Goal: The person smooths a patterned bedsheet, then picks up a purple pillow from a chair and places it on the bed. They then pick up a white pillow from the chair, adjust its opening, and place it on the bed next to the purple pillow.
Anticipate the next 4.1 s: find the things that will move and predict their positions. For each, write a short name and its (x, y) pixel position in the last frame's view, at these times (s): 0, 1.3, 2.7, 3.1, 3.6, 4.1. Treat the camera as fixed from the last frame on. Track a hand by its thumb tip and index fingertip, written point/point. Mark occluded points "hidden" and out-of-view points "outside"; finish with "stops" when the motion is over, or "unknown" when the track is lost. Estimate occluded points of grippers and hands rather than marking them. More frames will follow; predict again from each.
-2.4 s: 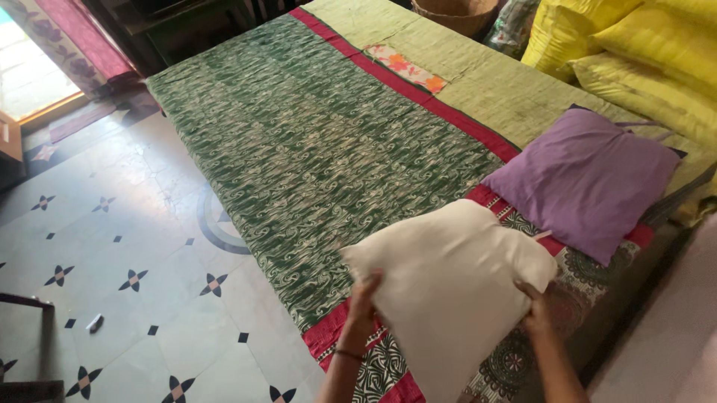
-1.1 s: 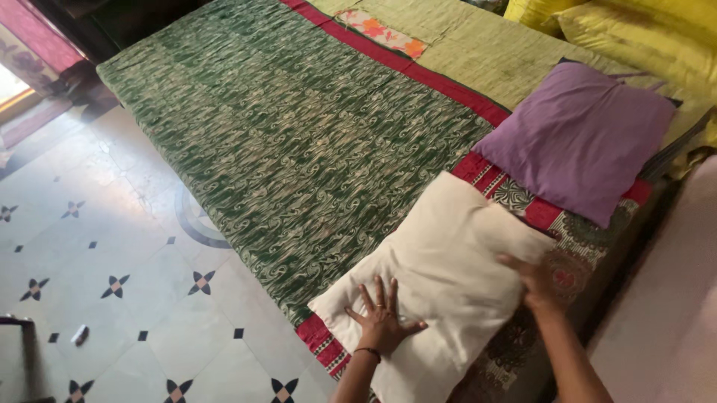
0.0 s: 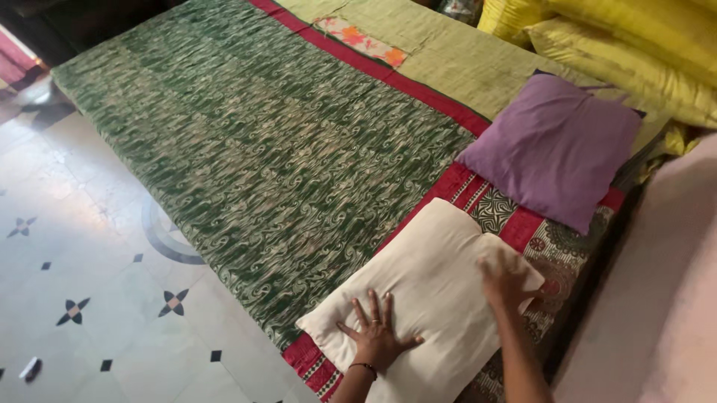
white pillow: (420, 302) (422, 287) (428, 219) stops
left hand: (424, 342)/(387, 296) (436, 307)/(436, 269) (469, 190)/(458, 191) (463, 163)/(461, 174) (461, 179)/(449, 158) (522, 192)/(526, 157)
right hand: (474, 268)/(501, 250) (439, 295)/(454, 249) (570, 162)/(594, 163) (580, 154)/(588, 163) (586, 166)/(585, 175) (593, 143)/(605, 145)

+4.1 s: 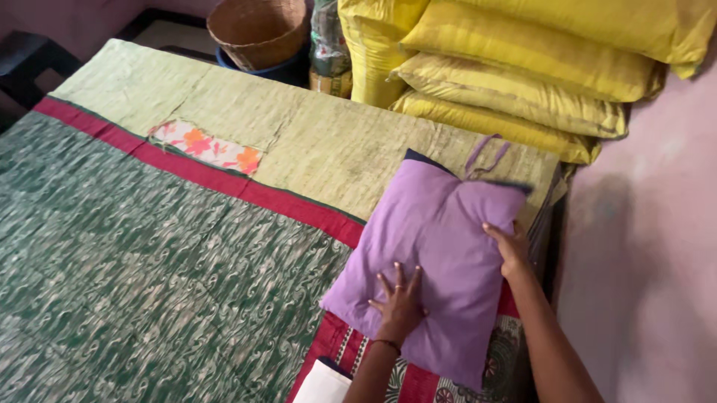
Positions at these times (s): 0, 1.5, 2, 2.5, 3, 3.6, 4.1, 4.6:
purple pillow: (431, 263) (433, 264) (432, 265) (429, 268) (436, 259) (441, 248) stops
green patterned bedsheet: (174, 252) (174, 252) (174, 252) (185, 255) (171, 269) stops
left hand: (428, 317)/(421, 269) (429, 319)/(426, 271) (428, 317)/(423, 268) (443, 313)/(430, 261) (425, 308)/(424, 282) (316, 342)/(313, 322) outside/(254, 364) outside
right hand: (487, 231)/(503, 221) (539, 259)/(535, 273) (528, 274)/(529, 283) (578, 287)/(597, 301) (413, 285)/(416, 263) (366, 345)/(370, 303) outside/(319, 377) outside

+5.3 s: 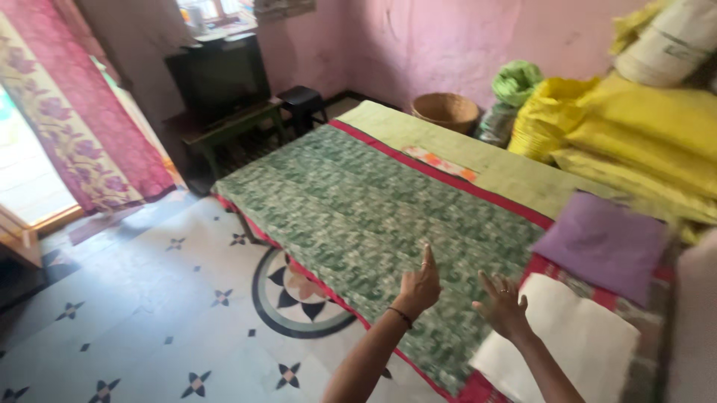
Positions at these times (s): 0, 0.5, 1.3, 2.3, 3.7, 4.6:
left hand: (434, 285)/(427, 252) (306, 242)/(295, 211) (251, 194)/(248, 166) (234, 131)/(239, 114) (295, 113)/(304, 106) (342, 102)/(351, 98)
right hand: (473, 304)/(481, 270) (374, 250)/(385, 220) (297, 179)/(303, 158) (276, 132)/(283, 116) (312, 137)/(325, 132) (341, 125)/(353, 120)

